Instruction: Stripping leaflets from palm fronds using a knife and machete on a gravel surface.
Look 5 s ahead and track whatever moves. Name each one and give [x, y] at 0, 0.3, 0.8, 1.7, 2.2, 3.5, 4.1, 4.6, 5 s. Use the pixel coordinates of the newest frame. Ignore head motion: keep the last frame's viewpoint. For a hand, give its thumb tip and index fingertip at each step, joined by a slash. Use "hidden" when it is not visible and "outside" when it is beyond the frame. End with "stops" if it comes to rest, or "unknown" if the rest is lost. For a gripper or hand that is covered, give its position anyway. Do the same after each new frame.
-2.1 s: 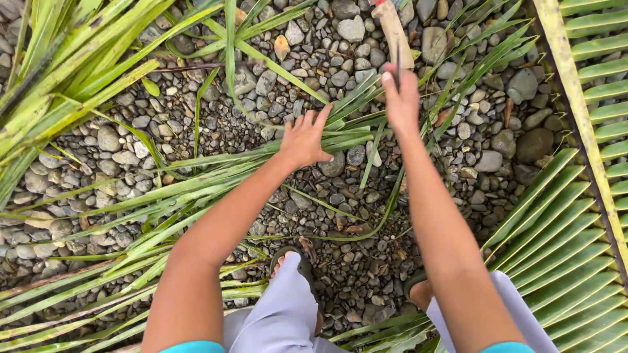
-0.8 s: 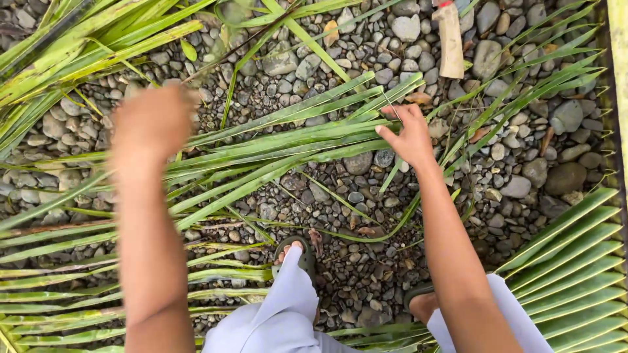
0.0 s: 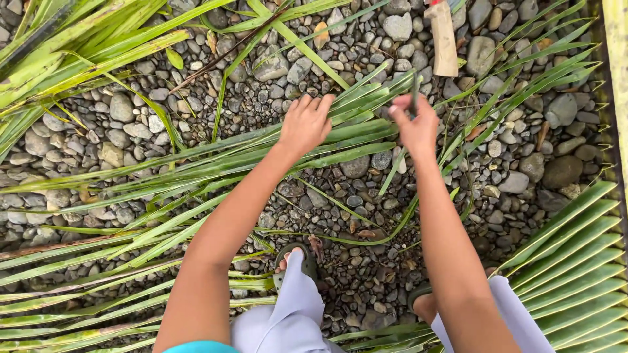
small knife with blue handle: [414, 100] [432, 71] [409, 87] [436, 105] [419, 116] [426, 127] stops
machete with wooden handle: [436, 4] [436, 4] [436, 4] [436, 4] [436, 4] [436, 4] outside outside [451, 24]
bundle of long pale green leaflets: [240, 159] [239, 161] [243, 157] [247, 162] [241, 164] [249, 160] [257, 155] [250, 156] [258, 169]
left hand: [327, 121]/[329, 101] [357, 135]/[345, 96] [346, 148]/[350, 102] [334, 163]/[340, 116] [342, 152]/[348, 114] [355, 155]/[358, 114] [371, 162]/[371, 97] [334, 152]/[352, 110] [353, 166]/[369, 132]
right hand: [393, 109]/[397, 101] [420, 75]/[423, 59] [396, 97]/[396, 97] [419, 117]/[419, 106] [411, 103]/[400, 98] [445, 45]/[452, 18] [429, 57]/[452, 16] [433, 43]/[447, 19] [463, 105]/[464, 79]

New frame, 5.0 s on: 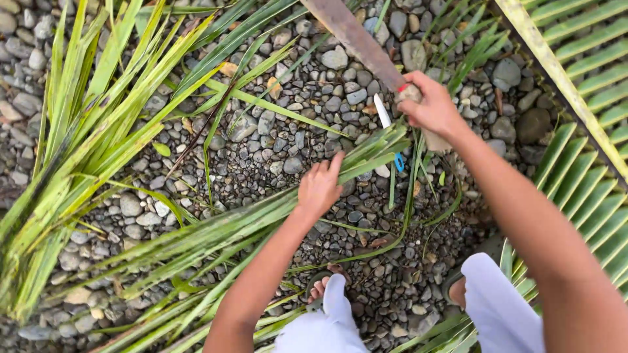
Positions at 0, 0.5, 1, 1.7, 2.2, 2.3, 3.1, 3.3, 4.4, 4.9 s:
machete with wooden handle: [365, 49] [500, 109] [563, 156] [471, 152] [477, 170] [479, 174] [497, 198] [496, 202] [602, 203] outside
bundle of long pale green leaflets: [255, 218] [269, 205] [269, 212] [275, 210] [274, 209] [274, 208] [291, 211] [286, 210] stops
left hand: [338, 186]/[340, 153] [361, 184]/[356, 148] [367, 181]/[362, 154] [372, 173]/[368, 170] [366, 170]/[363, 163] [367, 170]/[362, 164] [422, 161]/[448, 149] [396, 157]/[427, 144] [502, 204]/[508, 182] [575, 150]/[565, 132]
right hand: [404, 105]/[397, 84] [520, 174]/[523, 170] [562, 213]/[568, 218] [487, 201]/[485, 201] [493, 218]/[491, 220] [494, 221]/[491, 222] [505, 245]/[498, 238] [505, 249]/[498, 241] [623, 257]/[623, 240] outside

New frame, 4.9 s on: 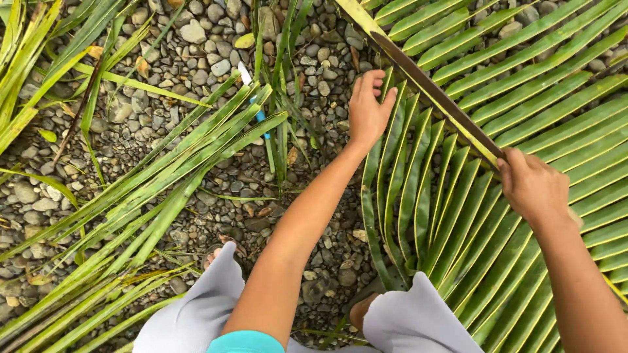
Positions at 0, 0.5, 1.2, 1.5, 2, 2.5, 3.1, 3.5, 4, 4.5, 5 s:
machete with wooden handle: [461, 120] [440, 92] [436, 83] [429, 78] [426, 82] [426, 83] [426, 63] [425, 60] [426, 68] [444, 80] [441, 96]
left hand: [393, 88]/[383, 72] [400, 61]/[406, 56] [395, 64]/[396, 52] [397, 81]/[384, 68] [396, 75]/[393, 79] [392, 74]/[393, 77] [391, 73]/[393, 74] [390, 73]/[393, 80] [387, 73]/[391, 78] [373, 77]/[374, 76] [406, 93]/[393, 92]
right hand: [499, 161]/[508, 155] [434, 107]/[442, 63] [454, 82]/[404, 60] [453, 88]/[407, 54] [460, 96]/[412, 64] [455, 96]/[411, 65] [458, 81]/[416, 47] [456, 86]/[416, 49] [455, 84]/[418, 54] [451, 100]/[437, 65] [464, 119]/[434, 85]

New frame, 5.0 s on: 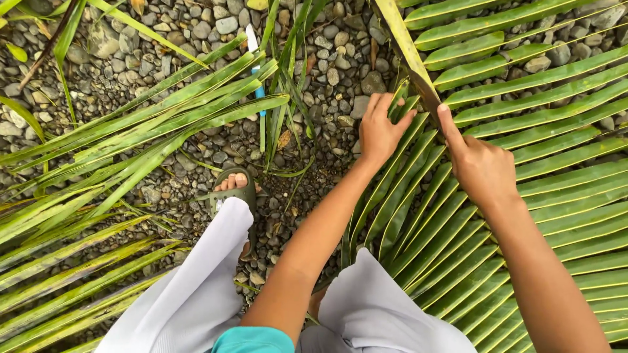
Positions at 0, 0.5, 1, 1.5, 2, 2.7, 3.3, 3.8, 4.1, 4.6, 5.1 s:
machete with wooden handle: [446, 126] [444, 130] [445, 130] [449, 129] [444, 139] [442, 135] [434, 122] [428, 114] [418, 105] [451, 122] [448, 126]
bunch of dark green leaflets: [375, 178] [378, 180] [376, 182] [382, 182] [388, 184] [386, 181] [379, 180] [378, 178] [379, 181] [379, 180] [387, 193]
left hand: [413, 112]/[400, 107] [411, 108]/[406, 113] [408, 106]/[407, 105] [407, 107]/[403, 106] [405, 107]/[404, 108] [398, 109]/[396, 107] [416, 107]/[399, 105] [406, 109]/[402, 114] [408, 111]/[404, 114] [426, 125]/[410, 110] [416, 128]/[410, 125]
right hand: [462, 154]/[443, 113] [471, 161]/[438, 114] [471, 162]/[443, 117] [465, 152]/[441, 118] [467, 158]/[440, 119] [467, 167]/[438, 118] [466, 158]/[429, 108] [460, 143]/[421, 94] [452, 135]/[413, 91] [464, 150]/[445, 105] [459, 156]/[444, 114]

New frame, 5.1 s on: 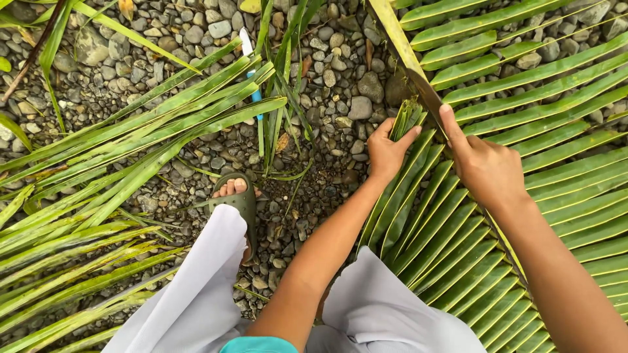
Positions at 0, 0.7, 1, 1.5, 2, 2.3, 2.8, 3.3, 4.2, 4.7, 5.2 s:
machete with wooden handle: [448, 124] [449, 116] [437, 122] [438, 120] [437, 126] [435, 117] [448, 132] [441, 132] [466, 124] [454, 125] [450, 138]
bunch of dark green leaflets: [390, 191] [391, 195] [392, 194] [389, 195] [387, 192] [390, 197] [395, 208] [396, 210] [397, 206] [396, 207] [394, 211]
left hand: [417, 126]/[410, 123] [417, 132]/[406, 131] [416, 132]/[409, 129] [414, 132]/[412, 130] [421, 128]/[417, 129] [419, 129]/[417, 130] [426, 150]/[416, 147] [429, 146]/[414, 137] [426, 142]/[420, 137] [422, 143]/[418, 145] [427, 149]/[416, 147]
right hand: [460, 153]/[445, 111] [472, 151]/[443, 105] [472, 154]/[432, 105] [458, 142]/[433, 107] [462, 149]/[434, 114] [456, 142]/[431, 108] [478, 159]/[445, 120] [471, 160]/[435, 118] [471, 143]/[460, 117] [470, 148]/[447, 116] [462, 162]/[445, 130]

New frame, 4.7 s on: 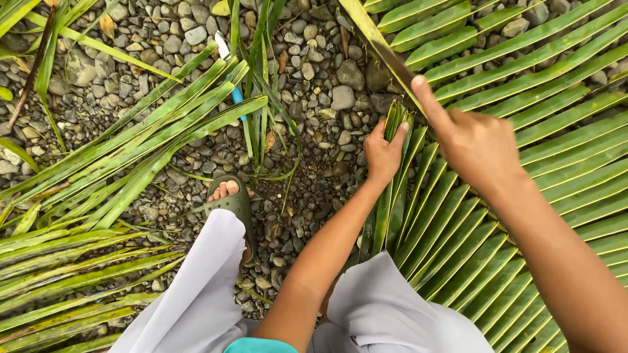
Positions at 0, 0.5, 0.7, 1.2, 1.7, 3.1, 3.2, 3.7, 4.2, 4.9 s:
machete with wooden handle: [427, 99] [428, 114] [434, 119] [446, 130] [446, 129] [448, 137] [444, 140] [445, 139] [444, 143] [452, 137]
bunch of dark green leaflets: [387, 193] [383, 197] [386, 202] [392, 208] [394, 205] [394, 211] [396, 217] [404, 219] stops
left hand: [407, 124]/[403, 127] [410, 129]/[400, 129] [414, 136]/[410, 132] [425, 147]/[406, 140] [416, 141]/[405, 140] [429, 155]/[416, 148] [430, 160]/[415, 152] [431, 163]/[420, 154] stops
right hand: [447, 121]/[419, 90] [445, 138]/[422, 106] [452, 140]/[429, 101] [460, 149]/[444, 125] [465, 153]/[443, 124] [486, 170]/[444, 126] [484, 170]/[442, 129] [484, 166]/[442, 131] [471, 164]/[442, 136] [475, 163]/[450, 133]

